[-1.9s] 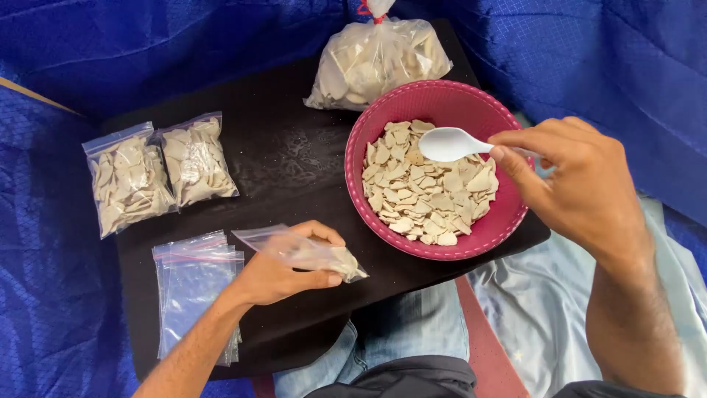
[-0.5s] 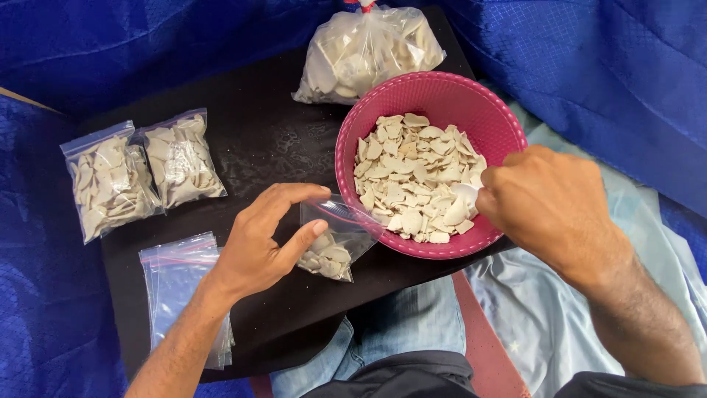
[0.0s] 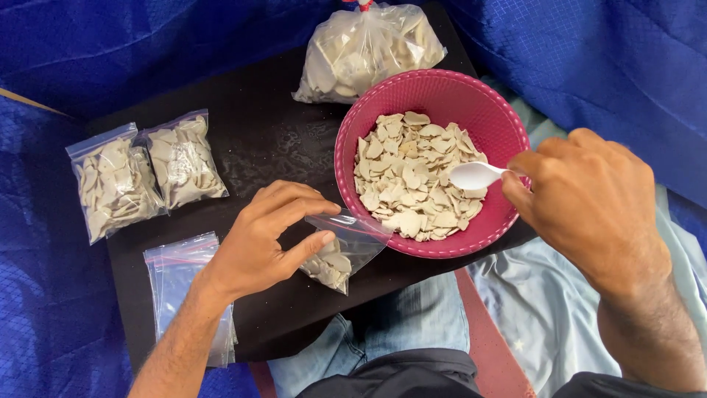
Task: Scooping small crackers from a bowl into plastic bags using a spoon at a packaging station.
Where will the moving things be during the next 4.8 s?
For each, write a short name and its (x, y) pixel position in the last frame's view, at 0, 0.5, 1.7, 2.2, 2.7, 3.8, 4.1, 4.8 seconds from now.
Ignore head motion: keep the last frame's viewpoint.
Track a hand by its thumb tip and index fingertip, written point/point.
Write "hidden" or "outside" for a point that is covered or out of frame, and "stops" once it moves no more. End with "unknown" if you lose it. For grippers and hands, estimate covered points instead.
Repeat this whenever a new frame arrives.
white plastic spoon: (492, 174) (468, 166) (366, 213) (320, 192) (286, 151) (274, 158) (265, 155) (275, 165)
partly filled clear zip bag of crackers: (341, 248) (346, 253) (327, 265) (265, 241) (240, 208) (214, 163) (213, 157) (218, 161)
left hand: (333, 237)/(336, 213) (337, 239)/(330, 239) (321, 241)/(313, 240) (263, 245)/(242, 248) (252, 269)/(265, 208) (238, 212)/(218, 177) (243, 214)/(215, 172) (236, 216)/(210, 176)
right hand: (511, 168)/(542, 188) (480, 168)/(495, 164) (389, 216)/(397, 207) (322, 250)/(326, 200) (258, 206)/(271, 206) (252, 209)/(259, 179) (251, 194)/(257, 174) (253, 206)/(257, 183)

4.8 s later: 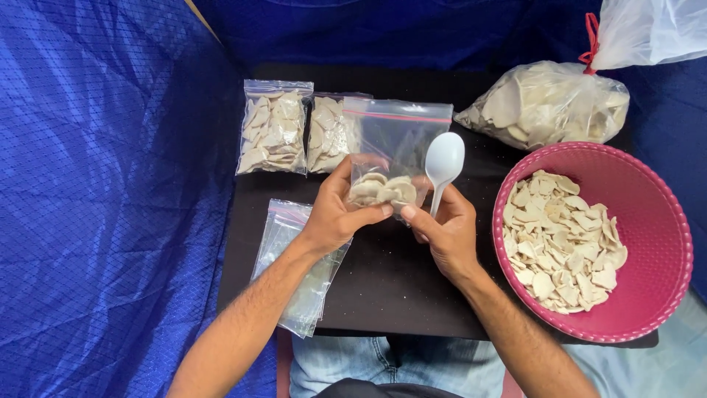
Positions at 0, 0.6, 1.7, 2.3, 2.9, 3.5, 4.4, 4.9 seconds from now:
white plastic spoon: (441, 180) (453, 173) (466, 178) (453, 199) (448, 188) (445, 183) (463, 176) (444, 171)
partly filled clear zip bag of crackers: (394, 155) (397, 159) (399, 180) (408, 151) (402, 158) (405, 161) (392, 165) (386, 155)
left hand: (392, 212)/(383, 166) (392, 203)/(388, 179) (389, 188)/(360, 167) (407, 223)/(402, 165) (405, 216)/(395, 166) (394, 205)/(395, 177) (406, 216)/(402, 171) (393, 201)/(385, 173)
right hand: (404, 208)/(411, 188) (416, 204)/(422, 190) (418, 201)/(432, 197) (422, 208)/(409, 195) (419, 196)/(428, 186) (419, 200)/(416, 187) (422, 198)/(422, 184) (412, 200)/(419, 187)

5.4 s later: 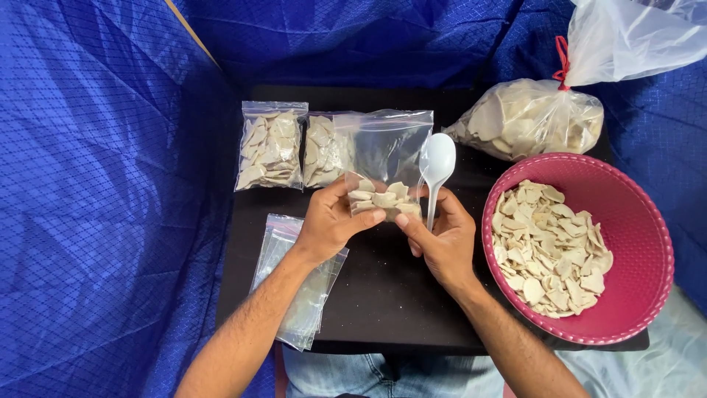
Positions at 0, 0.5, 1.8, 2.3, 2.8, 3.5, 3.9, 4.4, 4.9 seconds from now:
white plastic spoon: (435, 180) (436, 187) (487, 202) (437, 221) (445, 233) (448, 248) (446, 249) (439, 240) (438, 234)
partly filled clear zip bag of crackers: (386, 167) (373, 173) (376, 175) (413, 215) (416, 219) (415, 221) (415, 225) (413, 224) (423, 233)
left hand: (386, 215)/(379, 191) (382, 214)/(378, 194) (332, 177)/(329, 144) (366, 205)/(382, 191) (365, 200)/(390, 184) (364, 201)/(389, 184) (363, 201)/(388, 183) (380, 240)/(389, 184) (381, 225)/(397, 189)
right hand: (401, 216)/(412, 200) (405, 215)/(413, 198) (504, 233)/(505, 216) (464, 235)/(465, 229) (467, 246)/(469, 241) (472, 252)/(471, 251) (472, 253)/(471, 256) (465, 249)/(467, 246) (477, 246)/(480, 243)

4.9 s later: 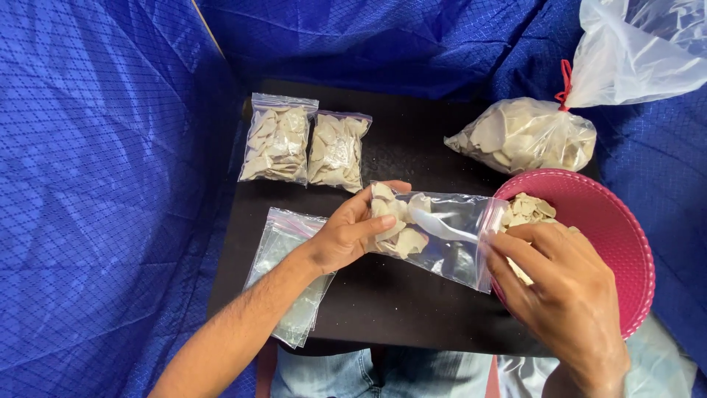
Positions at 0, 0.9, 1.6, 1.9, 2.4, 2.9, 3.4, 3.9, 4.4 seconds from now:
white plastic spoon: (451, 232) (551, 230) (613, 290) (625, 290) (594, 289) (572, 251) (585, 248) (514, 290) (497, 279)
partly filled clear zip bag of crackers: (433, 232) (420, 213) (439, 293) (448, 303) (463, 306) (475, 274) (479, 275) (472, 284) (459, 282)
left hand: (394, 221)/(409, 189) (389, 218)/(392, 182) (415, 293)/(431, 257) (433, 349)/(463, 262) (457, 343)/(487, 279) (468, 308)/(501, 239) (478, 309)/(500, 229) (471, 319)/(493, 239) (447, 308)/(466, 221)
right hand: (488, 246)/(491, 243) (599, 266)/(590, 245) (637, 302)/(630, 306) (670, 310)/(656, 297) (627, 308)/(620, 293) (593, 259)/(590, 251) (617, 262)/(606, 257) (540, 308)/(545, 298) (520, 294)/(523, 284)

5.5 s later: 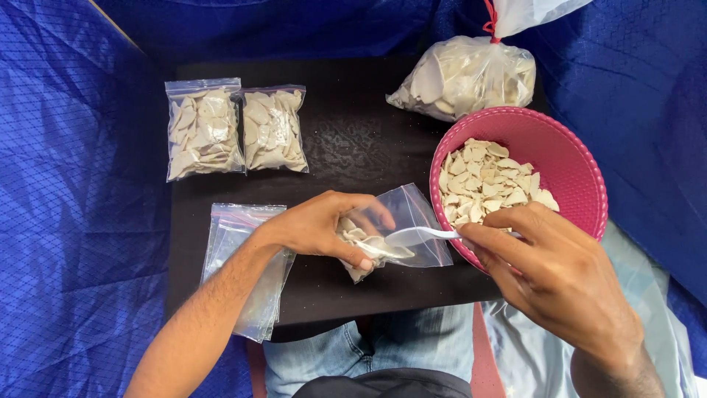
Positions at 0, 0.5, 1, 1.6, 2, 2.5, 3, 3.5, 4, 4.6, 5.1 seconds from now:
white plastic spoon: (432, 234) (470, 247) (538, 242) (511, 167) (455, 182) (467, 188) (427, 196) (432, 203) (435, 207) (432, 219) (477, 247)
partly filled clear zip bag of crackers: (393, 232) (385, 215) (399, 179) (381, 163) (383, 170) (385, 175) (399, 192) (396, 192) (407, 218) (412, 227) (441, 236)
left hand: (369, 271)/(390, 232) (370, 269)/(387, 217) (362, 213)/(365, 150) (349, 181)/(350, 150) (360, 192)/(361, 156) (362, 198)/(355, 157) (363, 197)/(367, 169) (364, 205)/(366, 164) (369, 204)/(383, 188) (381, 217)/(361, 152) (458, 276)/(453, 187)
right hand: (481, 242)/(465, 232) (432, 245)/(439, 226) (448, 222)/(455, 226) (548, 187)/(552, 171) (495, 201)/(495, 188) (503, 206)/(506, 200) (470, 205)/(470, 197) (476, 210)/(475, 200) (468, 220)/(479, 176) (459, 230)/(458, 216) (480, 263)/(480, 240)

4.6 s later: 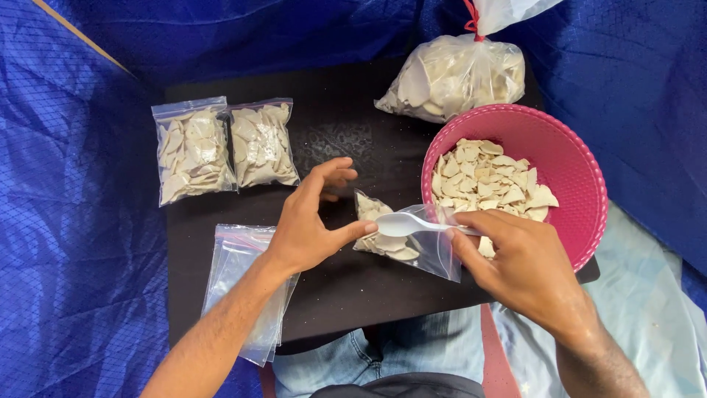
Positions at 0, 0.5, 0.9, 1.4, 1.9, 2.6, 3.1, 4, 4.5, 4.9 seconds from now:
white plastic spoon: (426, 226) (471, 255) (621, 217) (549, 213) (555, 220) (553, 220) (501, 224) (516, 232) (508, 253) (516, 242)
partly filled clear zip bag of crackers: (407, 235) (436, 243) (434, 244) (442, 240) (436, 233) (430, 235) (424, 240) (422, 224) (430, 224) (430, 233)
left hand: (374, 227)/(350, 163) (457, 282)/(444, 194) (444, 280)/(455, 219) (456, 273)/(451, 242) (456, 274)/(446, 230) (447, 276)/(446, 214) (439, 277)/(440, 209) (438, 261)/(431, 255) (443, 259)/(440, 253) (439, 270)/(441, 264)
right hand: (454, 236)/(452, 221) (475, 271)/(474, 247) (671, 210)/(668, 211) (567, 217)/(565, 217) (577, 222)/(576, 219) (599, 217)/(599, 214) (546, 226)/(547, 220) (551, 238)/(550, 230) (527, 272)/(529, 265) (554, 250)/(549, 242)

